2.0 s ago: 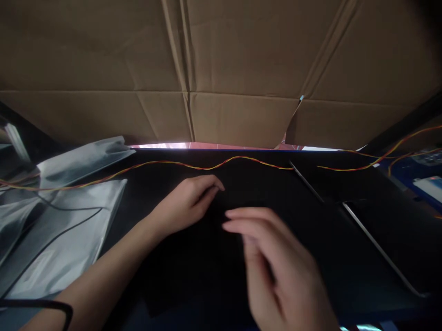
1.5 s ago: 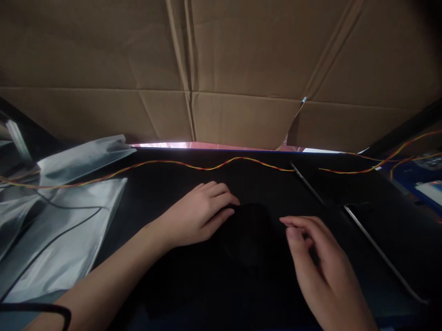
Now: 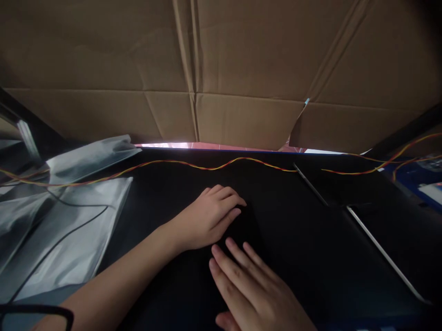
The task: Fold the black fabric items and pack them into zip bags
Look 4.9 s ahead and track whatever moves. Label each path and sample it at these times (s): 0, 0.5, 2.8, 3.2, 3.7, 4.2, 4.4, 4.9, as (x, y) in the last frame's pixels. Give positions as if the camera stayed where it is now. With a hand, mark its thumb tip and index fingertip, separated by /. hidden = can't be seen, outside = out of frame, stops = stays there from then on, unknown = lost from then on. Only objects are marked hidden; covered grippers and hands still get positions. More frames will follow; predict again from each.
black fabric item: (228, 244) (241, 247) (241, 247) (232, 234) (260, 194) (240, 224) (230, 236) (221, 232)
frosted zip bag: (76, 237) (76, 237) (206, 222) (195, 211) (212, 219) (227, 214) (224, 219) (216, 225)
left hand: (238, 211)/(247, 210) (145, 196)/(115, 215) (193, 192)/(163, 207) (188, 180)/(162, 198) (208, 186)/(188, 207) (234, 206)/(221, 221) (235, 209)/(225, 221) (226, 237)/(235, 189)
right hand: (225, 293)/(208, 265) (371, 215)/(320, 200) (233, 254)/(231, 241) (232, 259)/(214, 242) (254, 197)/(244, 182) (226, 244)/(218, 234) (225, 274)/(220, 266) (240, 212)/(239, 198)

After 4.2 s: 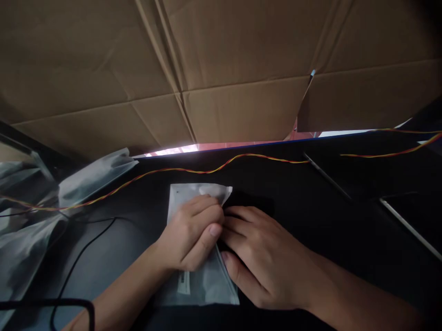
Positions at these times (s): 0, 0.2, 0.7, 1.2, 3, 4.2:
black fabric item: (238, 239) (228, 253) (214, 252) (219, 266) (207, 253) (201, 263)
frosted zip bag: (197, 250) (195, 257) (193, 257) (211, 276) (201, 262) (197, 268)
left hand: (222, 225)/(213, 239) (223, 228)/(219, 238) (219, 260)/(231, 196) (245, 293)/(250, 199) (222, 212)/(223, 202) (210, 194)/(203, 208)
right hand: (221, 266)/(215, 251) (223, 302)/(218, 290) (238, 224)/(236, 207) (235, 221)/(229, 216) (231, 275)/(216, 278) (223, 289)/(212, 251)

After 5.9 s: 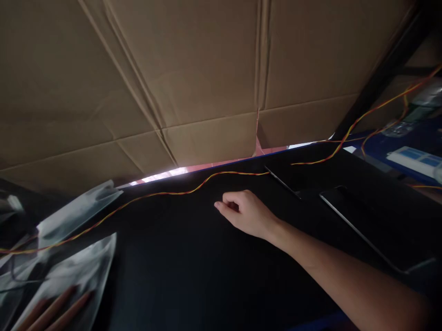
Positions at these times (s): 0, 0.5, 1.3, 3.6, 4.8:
black fabric item: (117, 278) (68, 291) (68, 291) (187, 273) hidden
frosted zip bag: (118, 278) (70, 291) (70, 291) (187, 278) (194, 269)
right hand: (217, 206)/(237, 215) (218, 213)/(229, 221) (221, 246)/(211, 199) (222, 238)/(207, 229) (231, 212)/(231, 217)

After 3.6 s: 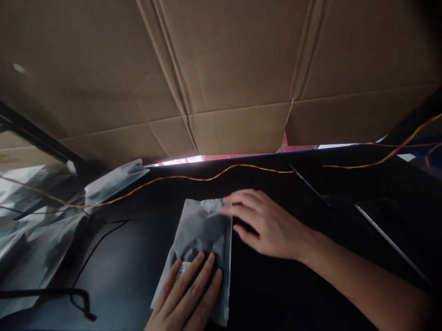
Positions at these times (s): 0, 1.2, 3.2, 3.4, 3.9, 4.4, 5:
black fabric item: (197, 253) hidden (253, 230) (242, 228) (255, 218) (242, 222) (228, 233)
frosted zip bag: (197, 257) (205, 251) (116, 228) stops
right hand: (237, 228)/(223, 216) (248, 204)/(248, 209) (234, 233)/(229, 201) (244, 216)/(229, 193) (275, 179)/(264, 170) (295, 183)/(282, 177) (266, 269)/(256, 262)

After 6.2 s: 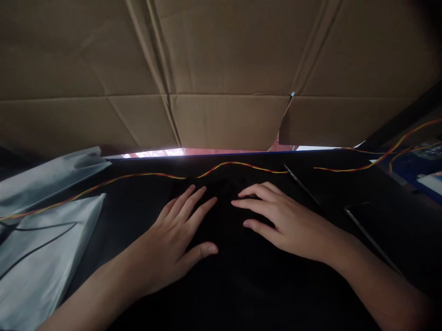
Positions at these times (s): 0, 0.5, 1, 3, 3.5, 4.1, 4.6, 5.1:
black fabric item: (224, 239) (223, 239) (230, 239) (234, 241) (250, 241) (250, 246) (228, 261) (224, 256)
left hand: (214, 249)/(218, 200) (200, 223)/(206, 195) (199, 229)/(205, 194) unknown
right hand: (245, 222)/(229, 206) (258, 240)/(238, 196) (275, 231)/(252, 192) (306, 249)/(297, 240) unknown

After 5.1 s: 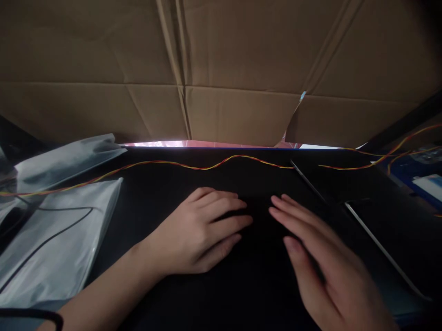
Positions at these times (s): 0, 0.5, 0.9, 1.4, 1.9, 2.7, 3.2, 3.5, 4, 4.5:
black fabric item: (245, 230) (248, 231) (245, 231) (217, 228) (211, 233) (238, 236) (238, 236) (238, 236) (238, 236) (229, 236)
frosted zip bag: (64, 237) (64, 237) (64, 237) (64, 237) (64, 237) (64, 237) (109, 230) (209, 235) (213, 238) (185, 244)
left hand: (234, 233)/(250, 222) (236, 254)/(254, 221) (221, 194)/(230, 191) (200, 169)/(210, 172) (225, 213)/(233, 193) unknown
right hand: (285, 245)/(264, 214) (285, 242)/(265, 220) (279, 217)/(282, 216) (221, 229)/(217, 221) (225, 250)/(223, 261) (268, 199)/(250, 200) (251, 209)/(242, 211) (245, 224)/(232, 208) (248, 218)/(239, 224) (234, 271)/(219, 237)

